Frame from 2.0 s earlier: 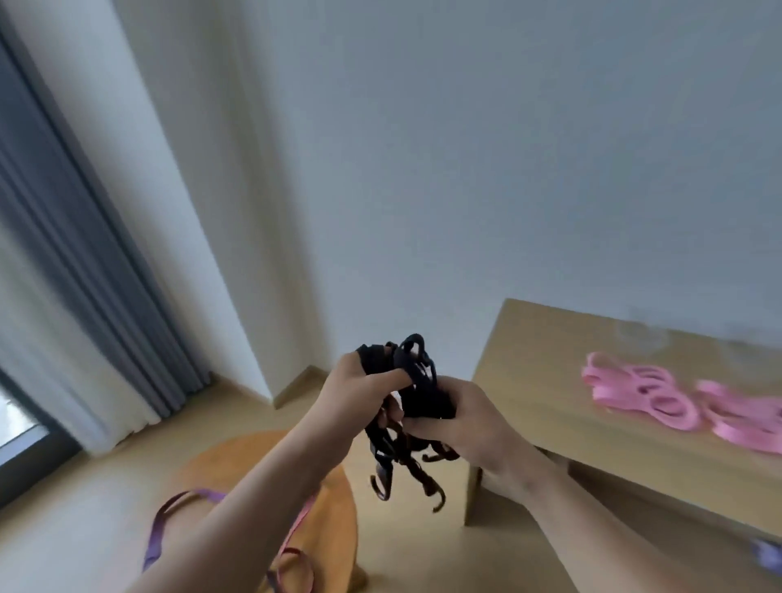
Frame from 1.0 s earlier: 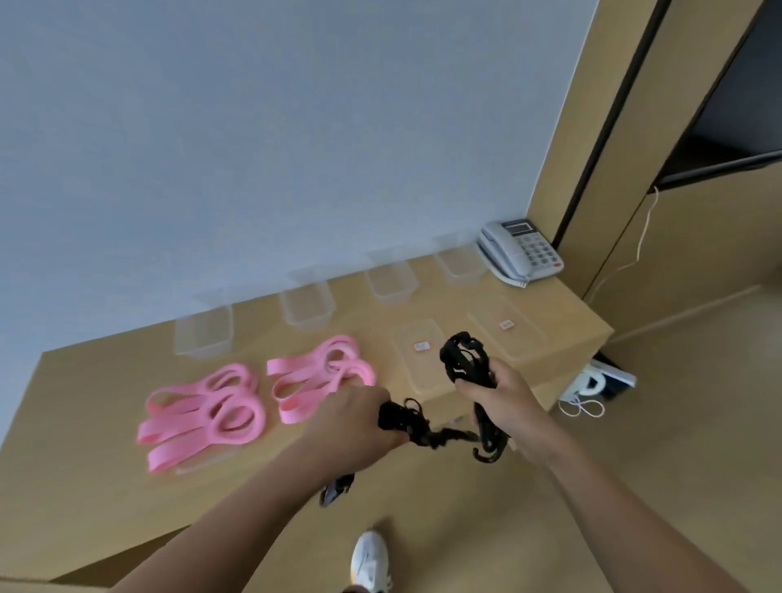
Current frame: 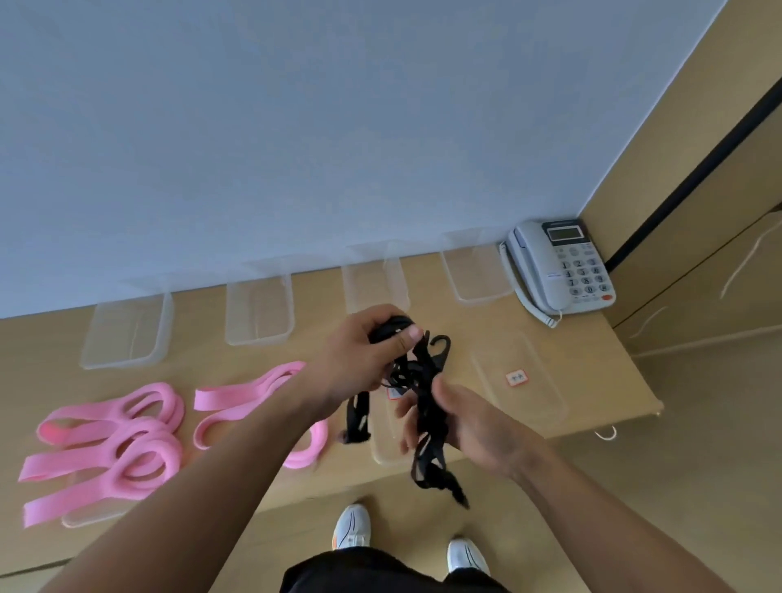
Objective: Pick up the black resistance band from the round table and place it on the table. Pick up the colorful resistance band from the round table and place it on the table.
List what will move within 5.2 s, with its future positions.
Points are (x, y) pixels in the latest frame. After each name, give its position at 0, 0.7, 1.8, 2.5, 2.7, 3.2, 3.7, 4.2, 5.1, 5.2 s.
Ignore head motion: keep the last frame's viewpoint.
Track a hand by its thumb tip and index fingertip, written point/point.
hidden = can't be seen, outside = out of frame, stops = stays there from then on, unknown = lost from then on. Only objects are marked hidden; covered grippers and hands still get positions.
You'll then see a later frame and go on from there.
bundle of black resistance bands: (415, 391) (509, 380) (393, 397) (400, 382) (396, 384) (396, 384) hidden hidden hidden hidden
left hand: (420, 328)/(410, 343) (591, 459)/(590, 413) (352, 445)/(339, 404) (373, 420)/(369, 390) (375, 419)/(364, 376) outside outside unknown
right hand: (424, 374)/(395, 410) (550, 330)/(543, 342) (426, 455)/(424, 433) (425, 424)/(415, 389) (422, 426)/(416, 386) outside/(245, 541) outside outside outside outside

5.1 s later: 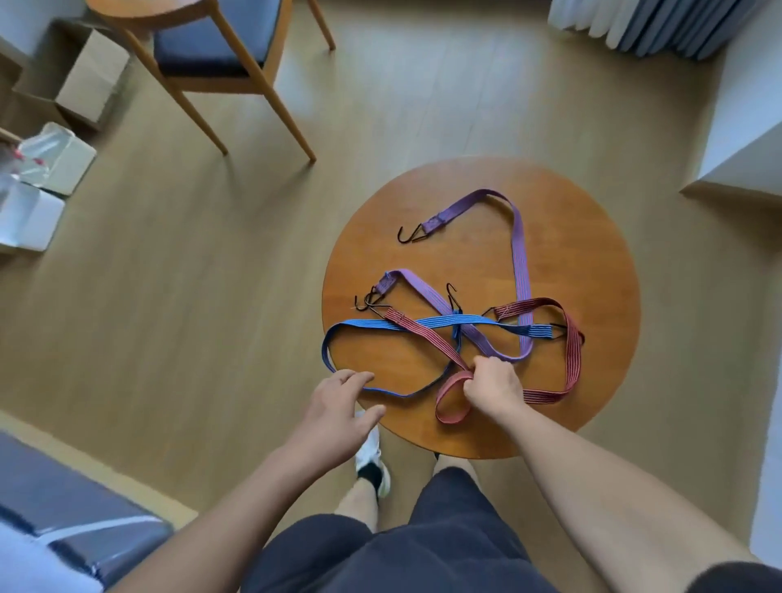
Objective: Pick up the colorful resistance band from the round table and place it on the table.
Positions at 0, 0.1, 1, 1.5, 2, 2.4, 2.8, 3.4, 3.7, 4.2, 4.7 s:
red striped band with hooks: (489, 373) (490, 370) (452, 393) (454, 386) (455, 385) (466, 386) (461, 392) (479, 403) (448, 415) (342, 464) (261, 505)
purple band with hooks: (489, 269) (489, 269) (489, 269) (489, 269) (504, 251) (513, 247) (445, 297) stops
left hand: (381, 402)/(370, 368) (391, 396)/(379, 367) (389, 281)/(397, 293) (408, 290)/(413, 292) (417, 285)/(414, 289) (423, 292)/(420, 299) (400, 281)/(400, 292) (403, 270)/(405, 284) (369, 273)/(370, 289) (293, 289)/(300, 312) (266, 387)/(285, 410)
right hand: (467, 378)/(473, 367) (471, 372)/(472, 367) (456, 405)/(460, 391) (446, 306)/(452, 251) (447, 302)/(445, 286) (449, 310)/(449, 304) (522, 309)/(532, 305) (583, 334)/(591, 322) (538, 353)/(530, 332) (432, 380)/(418, 385) (291, 452)/(277, 459)

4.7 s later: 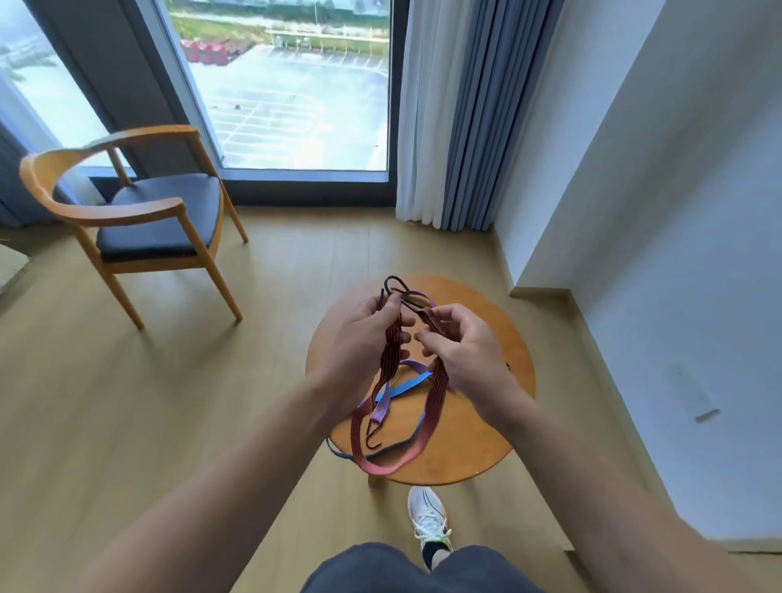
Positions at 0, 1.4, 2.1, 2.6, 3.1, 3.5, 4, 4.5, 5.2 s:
red striped band with hooks: (393, 397) (411, 426) (430, 373) (402, 363) (380, 429) (356, 417) (338, 432) (354, 413) (367, 411)
blue striped band with hooks: (403, 389) (403, 389) (403, 389) (403, 389) (403, 389) (403, 389) (403, 389) (403, 389) (428, 403)
purple band with hooks: (385, 397) (385, 397) (385, 397) (385, 397) (385, 397) (385, 397) (385, 397) (417, 300) (436, 351)
left hand: (400, 297)/(411, 307) (370, 327)/(379, 320) (391, 360)/(414, 356) (412, 385)/(381, 318) (390, 416)/(388, 414) (359, 400)/(350, 427) (331, 405)/(330, 423) (350, 389)/(349, 412) (365, 385)/(358, 411)
right hand: (419, 325)/(418, 321) (404, 463)/(409, 460) (432, 387)/(432, 377) (408, 367)/(413, 370) (404, 406)/(403, 386) (420, 418)/(402, 385) (408, 415)/(404, 396) (407, 354)/(415, 360) (455, 388)/(448, 390)

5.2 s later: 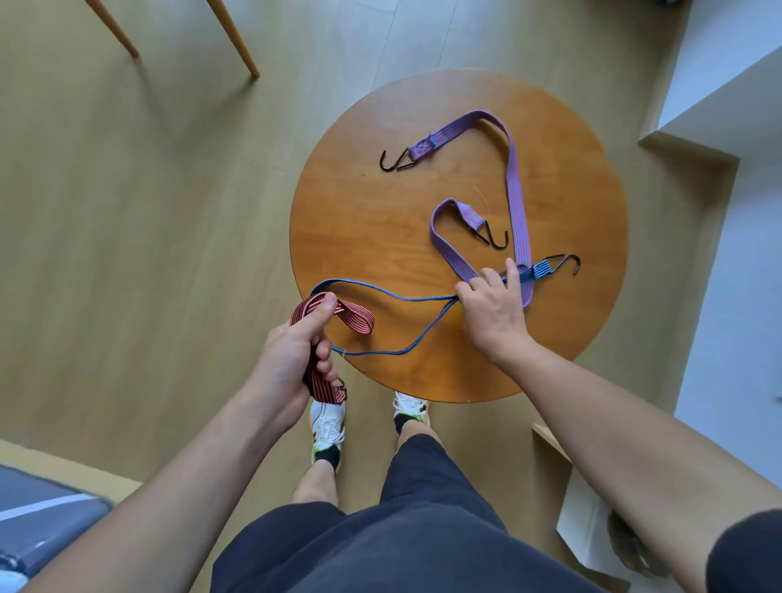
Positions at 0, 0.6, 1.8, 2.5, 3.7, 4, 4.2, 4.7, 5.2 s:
red striped band with hooks: (328, 336) (249, 321) outside outside outside outside outside hidden outside
blue striped band with hooks: (442, 303) (419, 327) hidden hidden outside outside outside stops
left hand: (336, 295)/(314, 332) (228, 212)/(219, 294) outside unknown
right hand: (485, 306)/(474, 301) (506, 200)/(474, 177) unknown

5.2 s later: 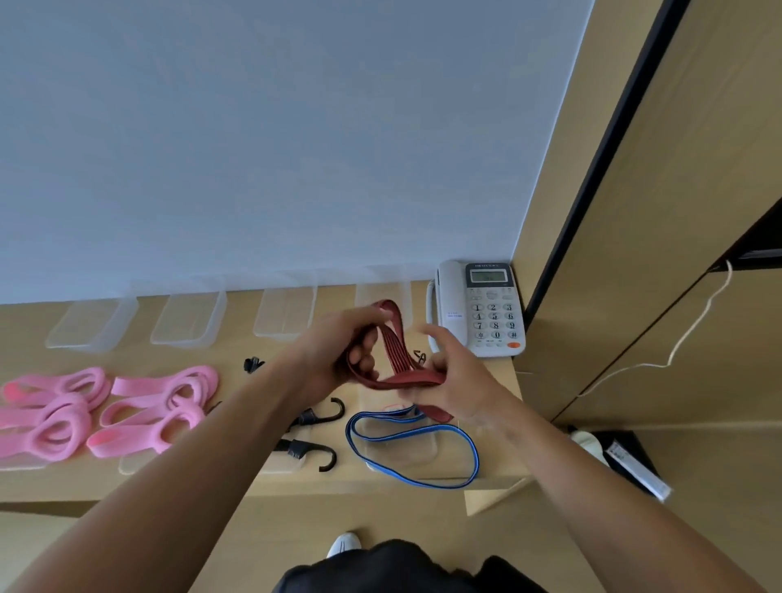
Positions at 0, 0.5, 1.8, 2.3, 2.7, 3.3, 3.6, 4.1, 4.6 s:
left hand: (391, 316)/(368, 344) (380, 334)/(375, 350) outside outside outside outside outside unknown
right hand: (398, 394)/(406, 340) (411, 385)/(425, 376) outside outside outside outside outside outside unknown

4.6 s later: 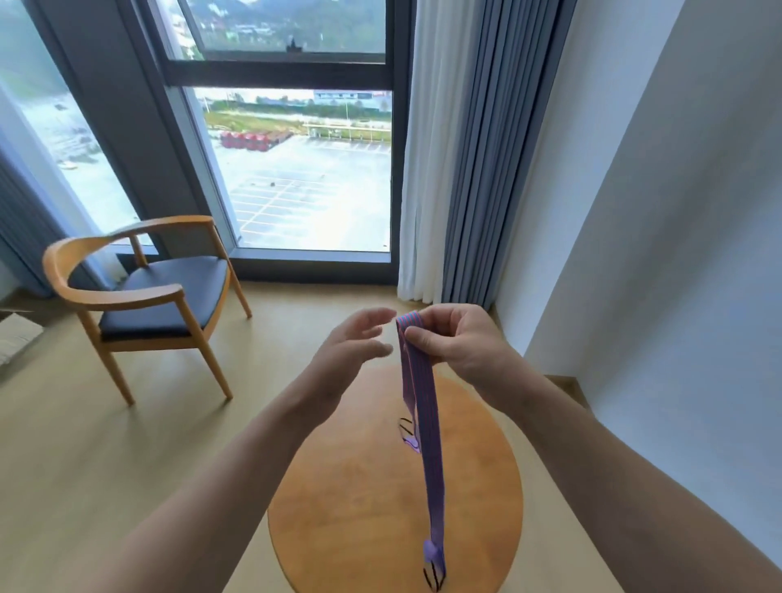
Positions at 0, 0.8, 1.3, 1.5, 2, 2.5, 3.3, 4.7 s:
purple band with hooks: (422, 403) (491, 394) (508, 404) (504, 406) (558, 591) hidden hidden hidden
left hand: (388, 348)/(397, 316) (502, 410)/(494, 390) (561, 425)/(547, 373) (539, 389)/(542, 387) (583, 505)/(600, 493) unknown
right hand: (407, 333)/(399, 331) (528, 305)/(517, 308) (540, 329)/(528, 331) (558, 351)/(546, 341) outside unknown

